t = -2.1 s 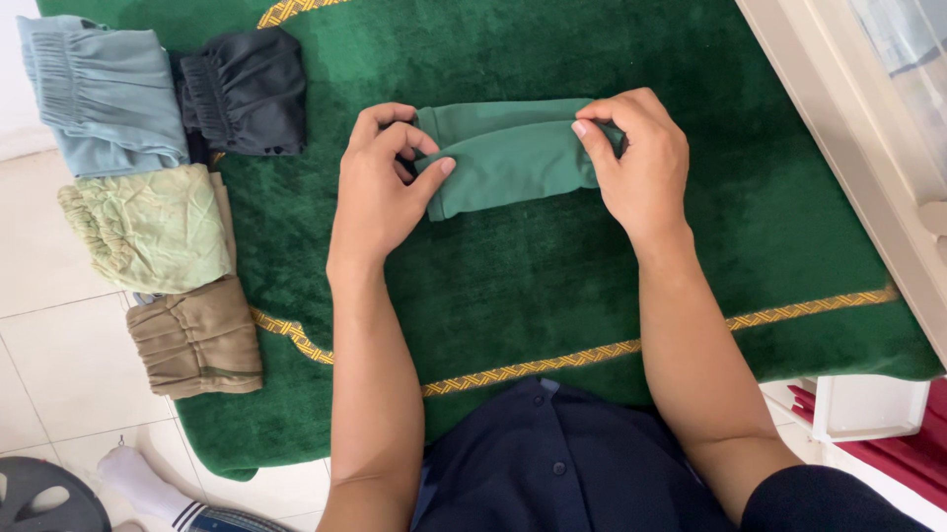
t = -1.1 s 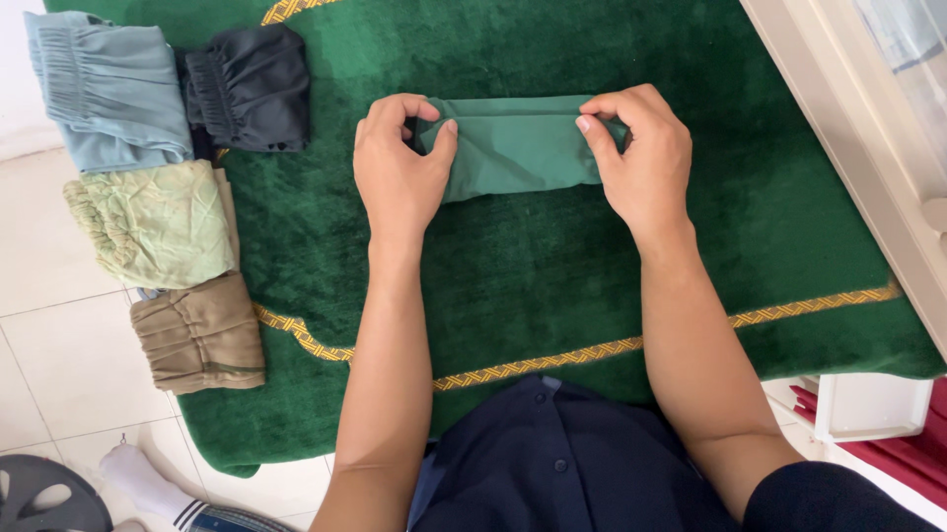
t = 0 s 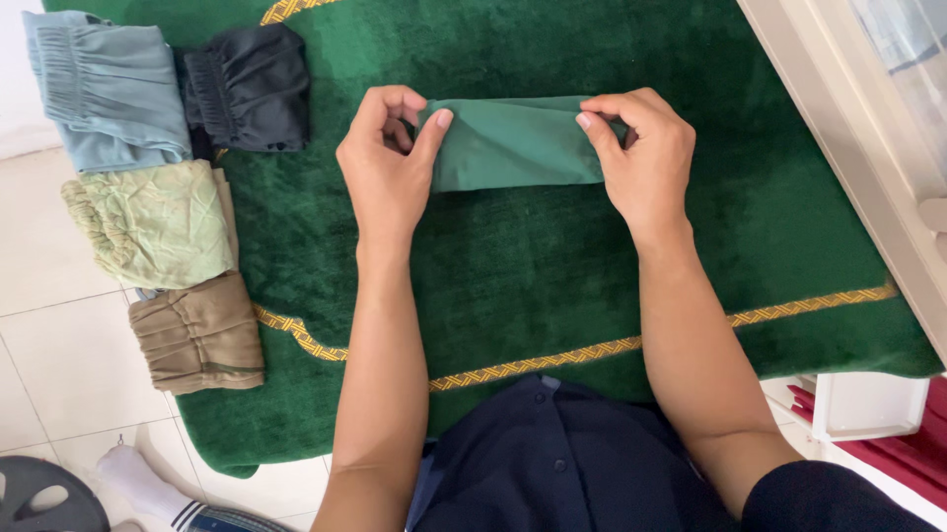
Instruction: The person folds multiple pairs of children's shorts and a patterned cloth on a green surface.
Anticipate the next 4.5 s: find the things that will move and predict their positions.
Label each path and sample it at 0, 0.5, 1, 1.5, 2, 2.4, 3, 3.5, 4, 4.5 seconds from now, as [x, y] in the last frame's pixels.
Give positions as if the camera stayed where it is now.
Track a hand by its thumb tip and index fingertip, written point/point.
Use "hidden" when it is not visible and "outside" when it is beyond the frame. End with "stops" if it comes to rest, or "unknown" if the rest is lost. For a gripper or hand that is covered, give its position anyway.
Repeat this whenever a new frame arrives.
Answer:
dark green shorts: [519, 143] [520, 144] [518, 142] [522, 141] [521, 141] [522, 142] [570, 127] [542, 121] [562, 128] [563, 124]
left hand: [448, 118]/[422, 108] [447, 124]/[434, 100] [441, 122]/[442, 99] [505, 151]/[516, 114] [517, 157]/[514, 104] [476, 142]/[466, 94] [513, 156]/[505, 114] [507, 144]/[509, 123] [526, 175]/[546, 150] [523, 180]/[563, 129]
right hand: [586, 112]/[589, 102] [588, 116]/[591, 105] [588, 113]/[594, 92] [584, 110]/[587, 99] [582, 115]/[589, 92] [570, 145]/[593, 106] [641, 106]/[676, 49] [563, 153]/[640, 60] [608, 124]/[664, 77] [595, 123]/[678, 68]

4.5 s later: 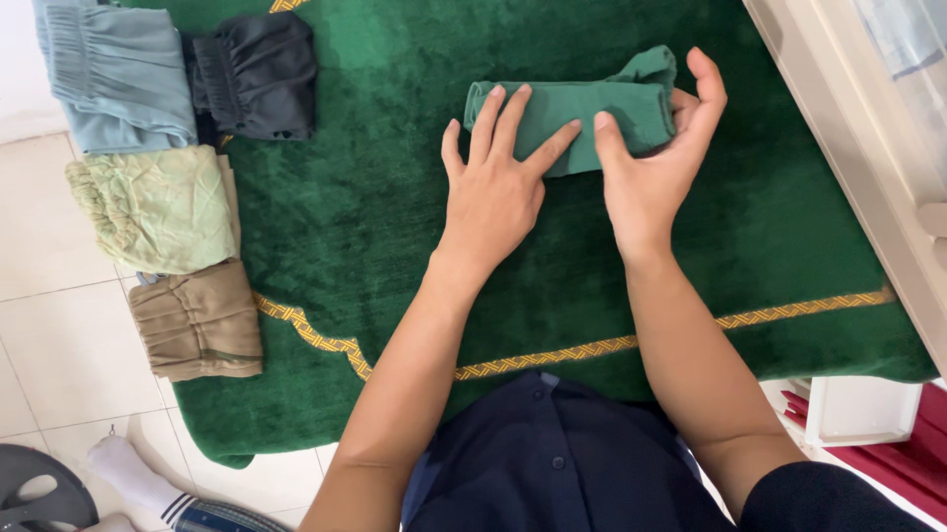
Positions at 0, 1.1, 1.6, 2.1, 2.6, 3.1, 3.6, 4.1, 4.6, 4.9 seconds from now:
dark green shorts: [571, 121] [528, 123] [524, 127] [522, 127] [521, 128] [530, 136] [549, 156] [522, 139] [575, 126] [569, 127]
left hand: [530, 176]/[571, 127] [523, 133]/[493, 113] [518, 141]/[491, 133] [510, 130]/[468, 101] [510, 132]/[466, 94] [509, 131]/[490, 90] [544, 141]/[526, 105] [497, 116]/[496, 80] [517, 161]/[500, 78] [516, 146]/[486, 83]
right hand: [603, 121]/[687, 68] [545, 153]/[536, 117] [533, 166]/[532, 119] [524, 177]/[517, 129] [529, 163]/[522, 127] [550, 143]/[586, 81] [565, 137]/[587, 82] [516, 184]/[527, 131] [644, 103]/[702, 72] [642, 106]/[686, 64]

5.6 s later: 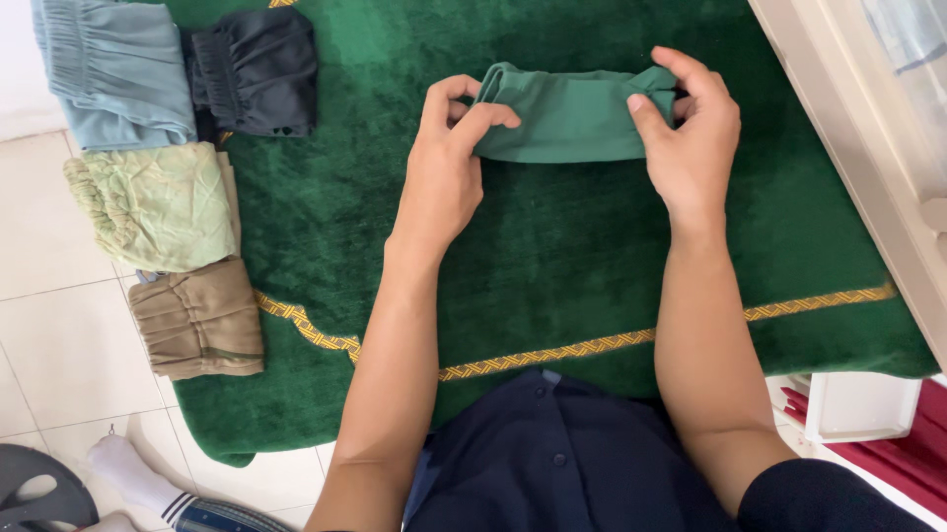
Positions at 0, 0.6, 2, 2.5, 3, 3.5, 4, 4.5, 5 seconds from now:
dark green shorts: [571, 117] [564, 118] [544, 112] [530, 107] [510, 107] [513, 119] [409, 104] [239, 80] [231, 91]
left hand: [463, 159]/[509, 125] [492, 122]/[507, 88] [652, 127]/[629, 82] [560, 95]/[547, 50] [502, 85]/[464, 53] [508, 79]/[468, 61] [370, 37]/[361, 39] unknown
right hand: [635, 99]/[658, 54] [639, 102]/[648, 92] [665, 77]/[645, 67] [605, 144]/[612, 59] [521, 154]/[517, 89] [539, 114]/[560, 78] [436, 96]/[419, 71] [259, 86]/[234, 33] [257, 115]/[226, 44]

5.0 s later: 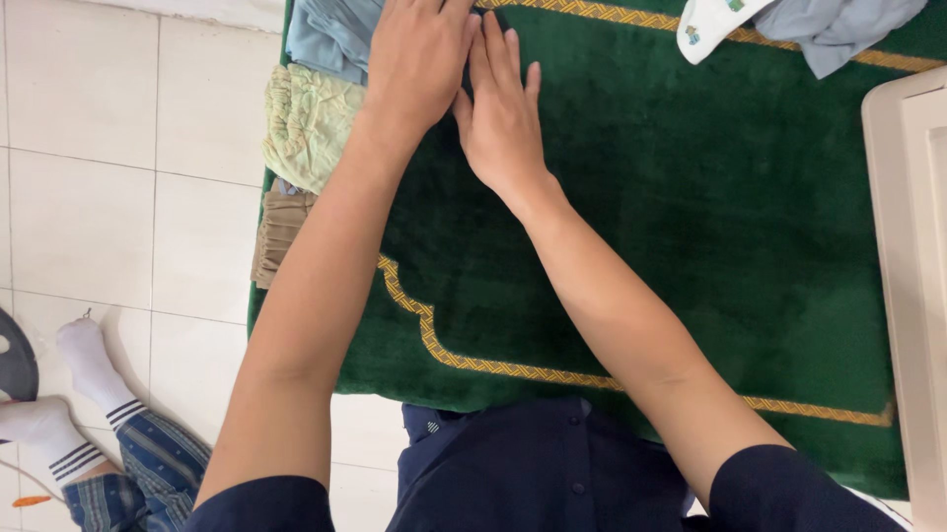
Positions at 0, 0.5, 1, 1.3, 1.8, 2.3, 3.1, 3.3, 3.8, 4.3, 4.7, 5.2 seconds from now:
light gray shorts: [836, 24] [836, 24] [836, 24] [836, 24] [836, 24] [836, 24] [836, 24] outside [809, 42] [717, 150] [666, 217] [667, 216]
left hand: [475, 18]/outside [463, 23]/outside [464, 26]/outside [545, 86]/[560, 36] [672, 241]/[680, 187] [673, 234]/[684, 184] [801, 114]/[875, 26] [815, 83]/outside [794, 130]/[813, 84] [696, 168]/[681, 181] [623, 182]/[622, 150] [625, 156]/[624, 138]
right hand: [455, 89]/[474, 21] [454, 101]/[478, 31] [455, 106]/[484, 25] [556, 126]/[576, 71] [696, 234]/[700, 222] [695, 223]/[698, 215] [827, 85]/outside [826, 67]/outside [799, 102]/[872, 52] [796, 181]/[788, 155] [821, 190]/[788, 156] [754, 262]/[822, 158]

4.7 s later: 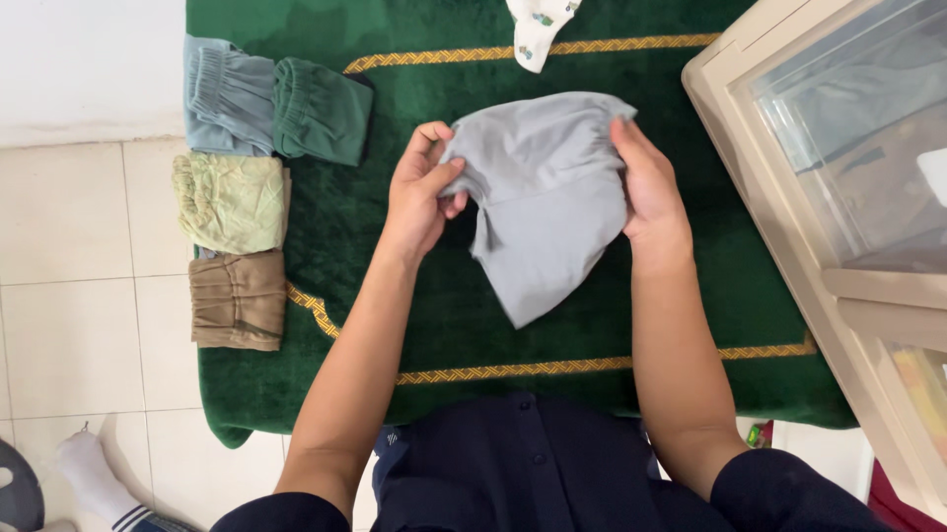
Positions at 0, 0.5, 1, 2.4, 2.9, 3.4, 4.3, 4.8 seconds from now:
light gray shorts: [542, 192] [540, 190] [550, 178] [546, 185] [562, 177] [558, 185] stops
left hand: [462, 163]/[451, 139] [463, 145]/[457, 131] [502, 158]/[502, 136] [506, 194]/[504, 176] [546, 293]/[544, 276] [518, 200]/[510, 191] [524, 193]/[530, 173] [515, 191]/[514, 171]
right hand: [618, 123]/[595, 108] [588, 195]/[601, 98] [622, 158]/[638, 95] [595, 189]/[620, 183] [631, 175]/[651, 164] [627, 198]/[658, 162] [638, 199]/[642, 159] [580, 194]/[586, 175]

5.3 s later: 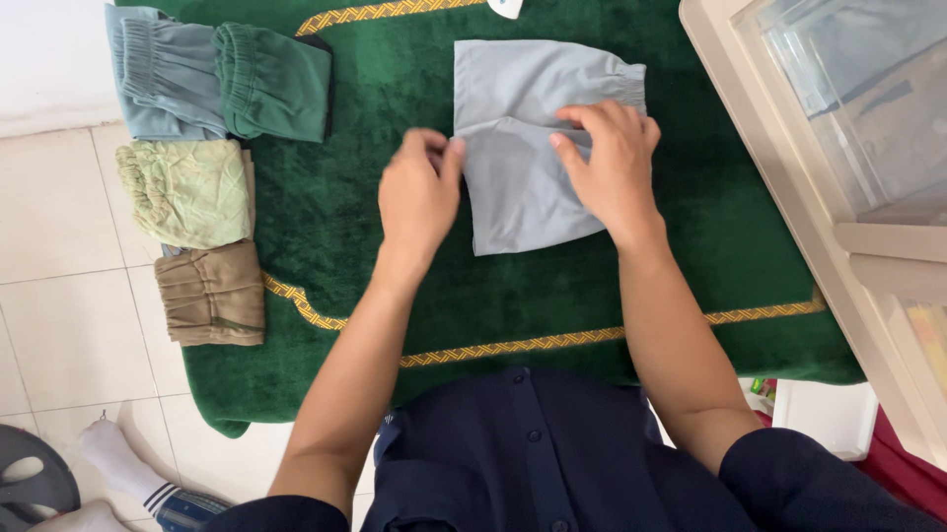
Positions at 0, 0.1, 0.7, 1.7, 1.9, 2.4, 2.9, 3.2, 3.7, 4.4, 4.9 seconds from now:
light gray shorts: [547, 143] [548, 143] [550, 144] [552, 145] [552, 145] [552, 145] [552, 140] [552, 130] [551, 125] [556, 107] [554, 97]
left hand: [464, 150]/[445, 145] [483, 174]/[458, 173] [461, 159]/[455, 134] [522, 146]/[497, 92] [542, 119]/[540, 68] [473, 97]/[455, 49] [524, 250]/[525, 162] [511, 203]/[522, 183] [494, 223]/[499, 179] [461, 91]/[464, 93] [487, 68]/[480, 31]
right hand: [555, 142]/[561, 119] [545, 142]/[551, 121] [541, 130]/[547, 126] [556, 133]/[580, 88] [548, 116]/[554, 74] [576, 106]/[583, 66] [529, 183]/[533, 149] [551, 237]/[536, 168] [623, 163]/[601, 140] [625, 133]/[629, 123] [625, 62]/[640, 43]

